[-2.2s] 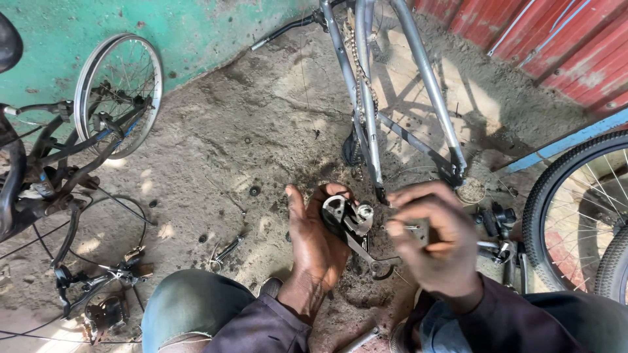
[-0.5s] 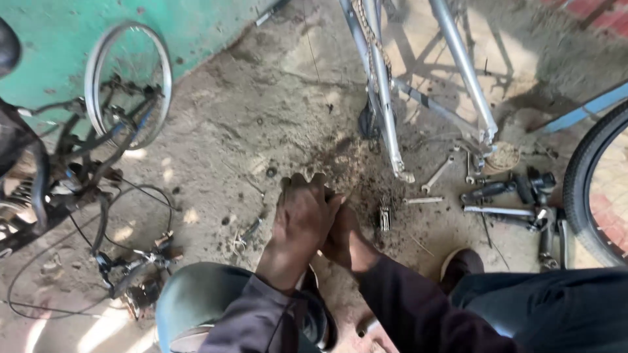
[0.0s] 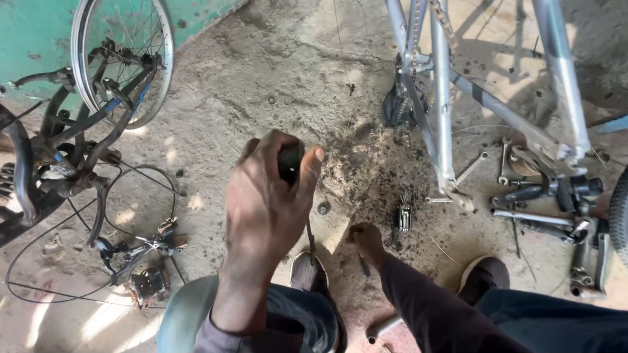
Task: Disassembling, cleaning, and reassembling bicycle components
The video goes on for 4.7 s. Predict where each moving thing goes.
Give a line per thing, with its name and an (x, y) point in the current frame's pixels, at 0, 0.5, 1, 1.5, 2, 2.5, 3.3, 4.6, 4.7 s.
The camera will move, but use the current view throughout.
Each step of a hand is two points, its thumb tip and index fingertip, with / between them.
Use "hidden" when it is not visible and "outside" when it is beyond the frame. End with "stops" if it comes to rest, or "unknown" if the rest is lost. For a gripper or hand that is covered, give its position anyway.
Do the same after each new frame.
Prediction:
bicycle rear derailleur: (289, 165) (267, 158) (356, 209) (415, 231) (429, 219) (452, 212) (454, 217) (456, 228) (467, 243)
left hand: (322, 153)/(301, 157) (292, 143)/(278, 153) (364, 173)/(369, 196) (386, 214)/(371, 182) (403, 233)/(425, 203) (416, 204)/(422, 190) (399, 252)/(417, 245) (459, 267)/(444, 258) (439, 265)/(449, 270)
right hand: (354, 231)/(348, 229) (349, 226)/(349, 235) (405, 329)/(404, 314) (448, 286)/(430, 275) (504, 305)/(485, 249) (499, 259)/(471, 224) (544, 239)/(517, 252) (479, 270)/(447, 259) (492, 268)/(448, 250)

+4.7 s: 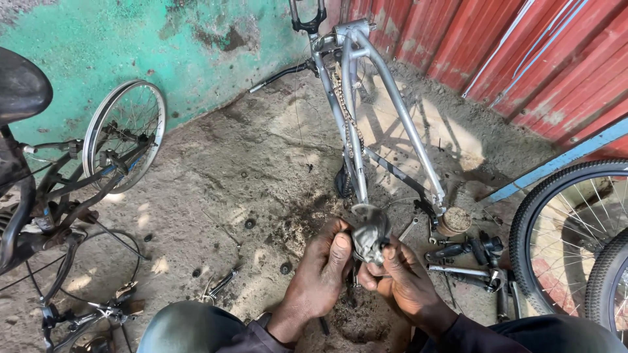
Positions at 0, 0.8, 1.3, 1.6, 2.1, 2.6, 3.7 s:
bicycle rear derailleur: (369, 234) (363, 244) (360, 238) (361, 237) (364, 243) (348, 239) hidden
left hand: (348, 237)/(361, 252) (342, 230)/(373, 237) (339, 224)/(378, 240) (352, 223)/(353, 225) (340, 232)/(377, 246) (329, 224)/(358, 221) unknown
right hand: (386, 251)/(364, 248) (399, 242)/(391, 241) (394, 245)/(379, 251) (397, 244)/(382, 252) (393, 255)/(377, 260) (374, 250)/(361, 226) (387, 252)/(385, 227)

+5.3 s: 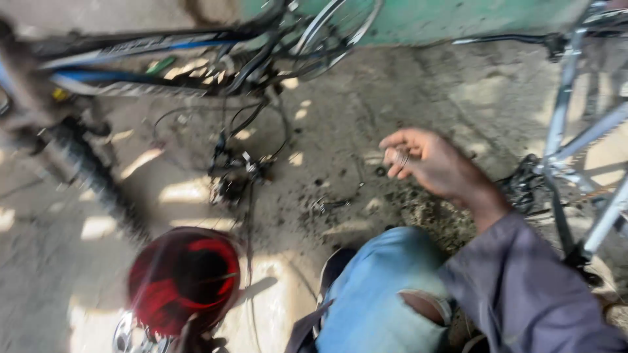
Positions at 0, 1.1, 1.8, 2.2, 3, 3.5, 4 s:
bicycle rear derailleur: hidden hidden hidden hidden (462, 102) (442, 125) (438, 138)
yellow toothbrush: hidden hidden hidden (405, 201) (551, 121) (478, 151) (474, 139)
right hand: (387, 155)/(381, 149) (415, 216)/(412, 215) (406, 232)/(405, 233) (406, 205)/(405, 208) (587, 157)/(573, 138) (505, 185)/(497, 154) (500, 163)/(490, 144)

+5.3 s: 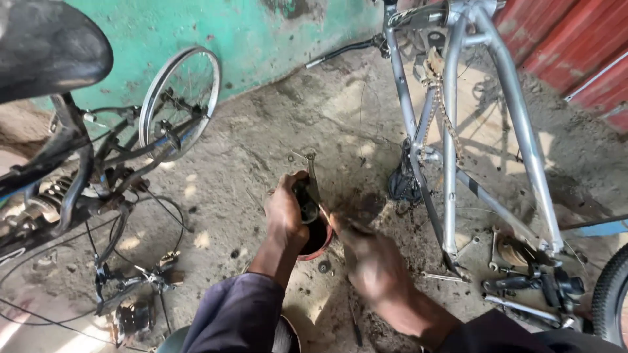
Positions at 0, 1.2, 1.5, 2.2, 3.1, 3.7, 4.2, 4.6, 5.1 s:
bicycle rear derailleur: (306, 199) (286, 182) (301, 167) (285, 148) (280, 242) (284, 250) (300, 261) (303, 254) (291, 255)
small red plastic bucket: (313, 235) (305, 218) (317, 230) (284, 285) stops
yellow toothbrush: (324, 210) (313, 254) (313, 254) (313, 254) (313, 254) hidden hidden hidden hidden
dirty grey scrubbing rag: hidden hidden hidden hidden (293, 230) (294, 241) (299, 231) (302, 229) (299, 241)
left hand: (299, 169)/(306, 174) (299, 161)/(294, 165) (318, 161)/(312, 165) (305, 152)/(304, 158) (243, 218)/(270, 214) (268, 224)/(290, 221) (283, 244)/(299, 247) (290, 242)/(307, 244) (272, 239)/(287, 244)
right hand: (354, 230)/(336, 203) (328, 238)/(324, 233) (299, 227)/(297, 222) (294, 284)/(296, 271) (282, 236)/(279, 210) (287, 243)/(293, 241) (288, 228)/(297, 228) (296, 217)/(306, 218) (288, 233)/(295, 235)

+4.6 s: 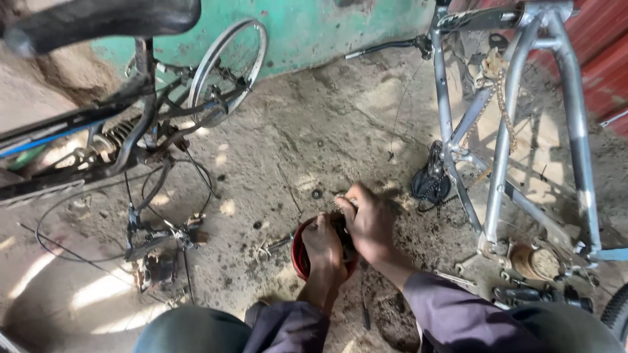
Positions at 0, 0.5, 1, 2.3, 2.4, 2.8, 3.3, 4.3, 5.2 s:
bicycle rear derailleur: (339, 229) (331, 228) (331, 220) (331, 207) (331, 198) (338, 217) (339, 204) (332, 191) (360, 207)
dirty grey scrubbing rag: (345, 204) (343, 214) (364, 204) (352, 217) (351, 217) (354, 206) (368, 205) (375, 226) (408, 205)
left hand: (329, 217)/(343, 221) (317, 209)/(325, 218) (317, 196)/(329, 208) (313, 196)/(328, 194) (315, 198)/(325, 201) (323, 203)/(335, 203) (334, 198)/(345, 191) (350, 190)/(329, 184) (381, 213)/(368, 198)
right hand: (342, 192)/(350, 195) (333, 205)/(339, 209) (357, 195)/(357, 203) (337, 213)/(343, 216) (339, 208)/(345, 211) (343, 210)/(349, 216) (379, 175)/(373, 196) (390, 201)/(370, 215) (413, 176)/(400, 192)

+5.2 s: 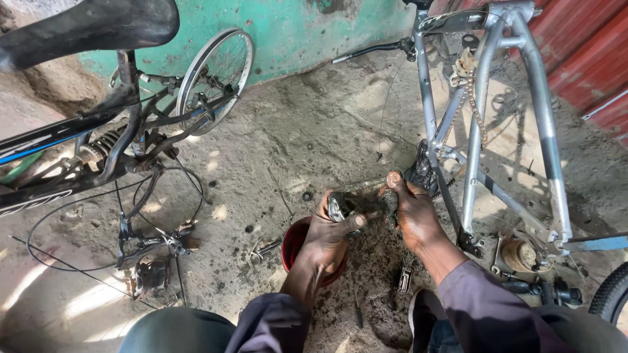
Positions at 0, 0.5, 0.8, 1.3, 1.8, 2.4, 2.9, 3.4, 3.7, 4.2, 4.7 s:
bicycle rear derailleur: (342, 206) (351, 230) (350, 243) (345, 227) (348, 230) (348, 237) (346, 224) (345, 224) (350, 222) (350, 224) (341, 219)
dirty grey scrubbing rag: (391, 203) (385, 200) (385, 198) (399, 173) (359, 200) (360, 206) (365, 192) (350, 201) (356, 204) (349, 202) (358, 203)
left hand: (360, 210)/(348, 197) (340, 194)/(353, 220) (346, 206)/(367, 215) (331, 198)/(348, 207) (340, 196)/(355, 210) (329, 200)/(345, 214) (329, 191)/(348, 212) (324, 188)/(348, 221) (328, 194)/(354, 226) (319, 183)/(356, 220) (312, 184)/(342, 203)
right hand: (394, 174)/(383, 190) (384, 174)/(379, 193) (388, 174)/(381, 190) (398, 177)/(400, 170) (362, 190)/(360, 191) (361, 191)/(361, 189) (363, 190)/(367, 187) (358, 210)/(350, 201) (365, 210)/(354, 200) (363, 206)/(355, 204) (364, 211)/(361, 209)

